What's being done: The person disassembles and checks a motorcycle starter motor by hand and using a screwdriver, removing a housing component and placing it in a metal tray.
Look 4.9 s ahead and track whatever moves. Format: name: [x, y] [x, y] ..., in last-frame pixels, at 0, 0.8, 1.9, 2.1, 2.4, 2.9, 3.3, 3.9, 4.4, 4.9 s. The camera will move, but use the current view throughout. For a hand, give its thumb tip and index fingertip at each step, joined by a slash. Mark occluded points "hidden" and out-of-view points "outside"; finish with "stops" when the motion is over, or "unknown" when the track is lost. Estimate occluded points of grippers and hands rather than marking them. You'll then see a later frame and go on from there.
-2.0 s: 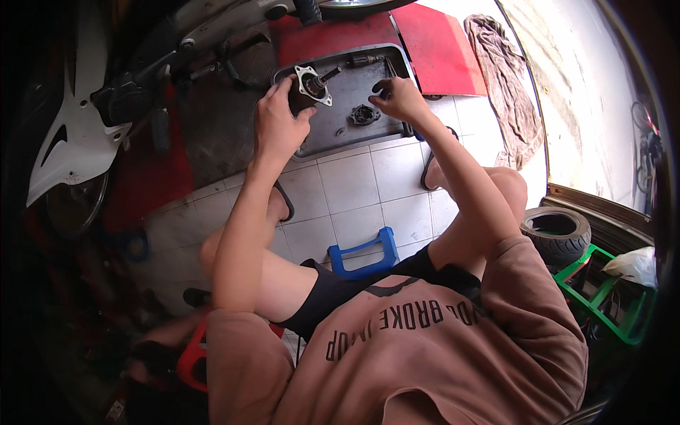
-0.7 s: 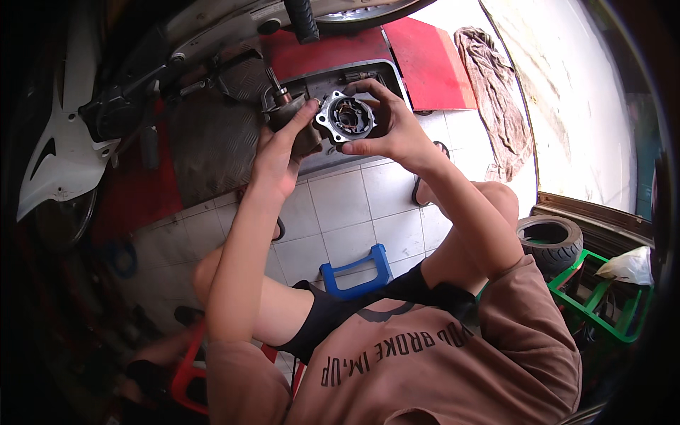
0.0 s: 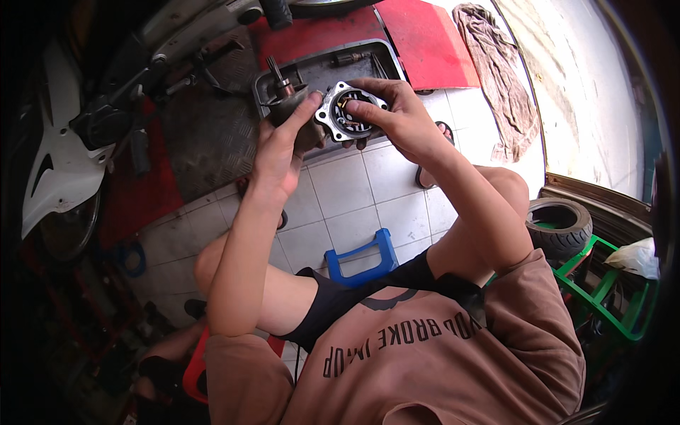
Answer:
cylindrical starter motor body: [294, 117] [277, 138] [301, 144] [303, 143] [304, 143] [308, 144] [322, 145] [305, 152] stops
starter motor end cap housing: [348, 112] [344, 74] [347, 97] [347, 98] [350, 98] [352, 102] [354, 117] [344, 119] [347, 123] [344, 132]
left hand: [309, 94]/[308, 90] [300, 138]/[289, 122] [320, 158]/[314, 151] [322, 159]/[314, 152] [322, 157]/[315, 152] [327, 158]/[312, 149] [337, 168]/[318, 149] [324, 171]/[308, 151] [325, 174]/[298, 141] [330, 173]/[300, 141]
right hand: [347, 105]/[339, 90] [374, 62]/[357, 49] [359, 88]/[341, 70] [355, 94]/[339, 72] [357, 94]/[340, 70] [359, 93]/[345, 77] [359, 112]/[343, 89] [342, 116]/[332, 93] [340, 108]/[338, 107] [336, 128]/[334, 114]

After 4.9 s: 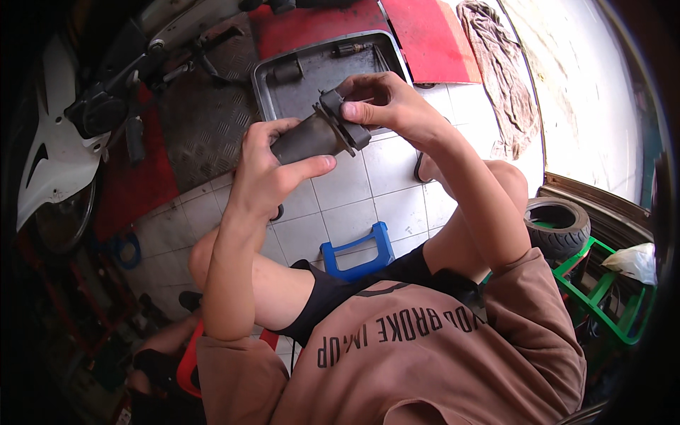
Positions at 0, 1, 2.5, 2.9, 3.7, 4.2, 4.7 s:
cylindrical starter motor body: [308, 140] [304, 144] [313, 132] [309, 169] [221, 151] [198, 162] [202, 149]
starter motor end cap housing: [344, 120] [339, 125] [317, 91] [304, 132] [197, 121] [170, 137] [170, 131]
long blue-handled screwdriver: hidden hidden hidden hidden [403, 86] [404, 84] [361, 109]
left hand: [329, 162]/[299, 129] [326, 166]/[314, 144] [259, 95]/[321, 98] [250, 109]/[333, 125] [174, 130]/[229, 126] [157, 142]/[208, 131] [158, 141]/[204, 125]
right hand: [337, 115]/[334, 102] [334, 125]/[327, 99] [340, 102]/[347, 84] [338, 141]/[340, 125] [408, 106]/[409, 93] [421, 104]/[427, 108] [399, 121]/[409, 117]

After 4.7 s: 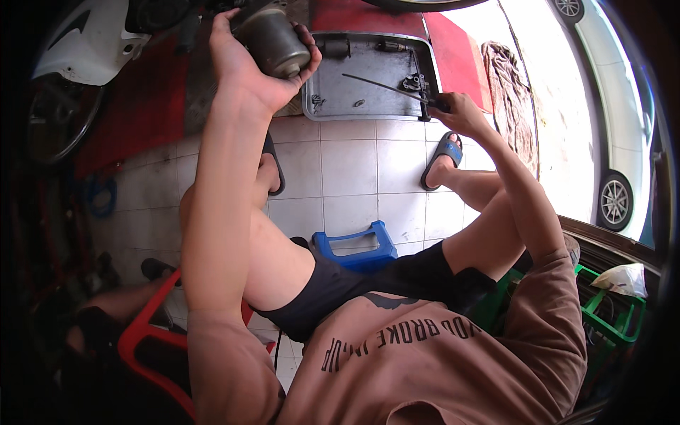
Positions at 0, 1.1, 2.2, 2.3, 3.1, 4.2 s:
cylindrical starter motor body: [275, 44] [293, 55] [302, 54] [302, 54] [308, 53] [309, 54]
starter motor end cap housing: [256, 13] [280, 24] [289, 21] [289, 21] [297, 20] [298, 21]
long blue-handled screwdriver: [399, 91] [371, 101] [377, 106] [377, 106] [378, 104] [371, 110]
left hand: [240, 15]/[288, 24] [264, 22]/[307, 36] [272, 20]/[313, 35] [272, 20]/[313, 36] [280, 20]/[321, 37] [280, 21]/[320, 37]
right hand: [432, 108]/[440, 108] [396, 107]/[406, 102] [395, 111]/[407, 107] [396, 110]/[407, 107] [399, 110]/[412, 105] [392, 113]/[400, 109]

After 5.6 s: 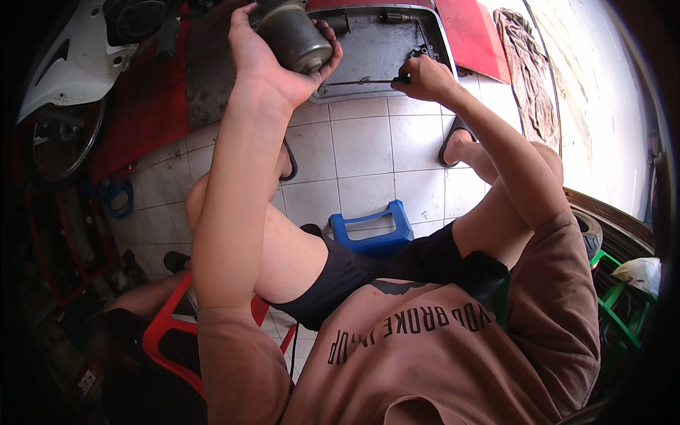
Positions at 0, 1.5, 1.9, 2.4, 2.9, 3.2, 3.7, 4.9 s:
cylindrical starter motor body: [295, 39] [298, 34] [263, 21] [263, 15] [269, 11] [269, 10] [270, 11] [252, 5]
starter motor end cap housing: [278, 7] [276, 5] [231, 6] outside outside outside outside outside
long blue-handled screwdriver: [372, 82] [393, 59] [391, 4] [378, 7] [368, 30] [367, 30] [369, 31] [343, 24]
left hand: [257, 9]/[306, 21] [253, 2]/[307, 10] [213, 16]/outside outside outside outside outside [198, 1]/outside
right hand: [396, 84]/[406, 79] [421, 69]/[430, 67] [452, 50]/[450, 67] [447, 57]/[444, 71] [431, 73]/[432, 91] [430, 73]/[432, 91] [428, 79]/[434, 89] [406, 75]/[418, 68]

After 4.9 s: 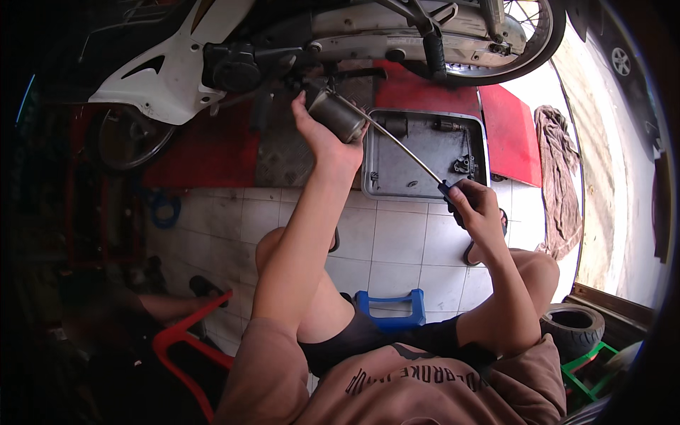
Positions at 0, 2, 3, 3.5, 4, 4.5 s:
cylindrical starter motor body: [338, 116] [327, 126] [331, 125] [337, 126] [336, 127] [348, 126]
starter motor end cap housing: [312, 93] [304, 105] [308, 105] [314, 105] [313, 106] [326, 105]
long blue-handled screwdriver: [404, 148] [398, 152] [405, 154] [408, 152] [404, 154] [422, 156]
left hand: [296, 97]/[331, 95] [289, 106]/[318, 103] [291, 105]/[323, 102] [298, 105]/[329, 103] [296, 109]/[330, 107] [304, 102]/[336, 103]
right hand: [442, 200]/[453, 193] [446, 198]/[451, 198] [455, 182]/[458, 186] [451, 203]/[460, 197] [444, 200]/[458, 186] [461, 192]/[463, 196]

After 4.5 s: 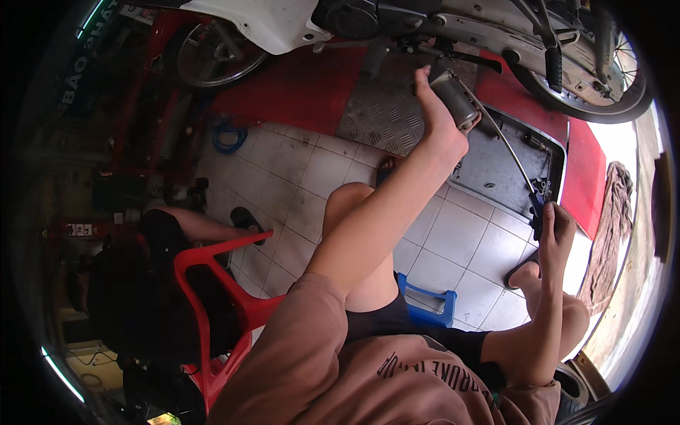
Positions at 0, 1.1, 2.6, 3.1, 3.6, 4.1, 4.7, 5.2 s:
cylindrical starter motor body: [456, 102] [445, 102] stops
starter motor end cap housing: [440, 75] [427, 74] stops
long blue-handled screwdriver: [513, 156] [499, 150] stops
right hand: [539, 204]/[538, 208] [528, 206]/[534, 203] [525, 203]/[537, 195] [527, 205]/[533, 208] [531, 198]/[534, 202] [526, 205]/[534, 201] [518, 214]/[529, 209] [523, 206]/[532, 203]

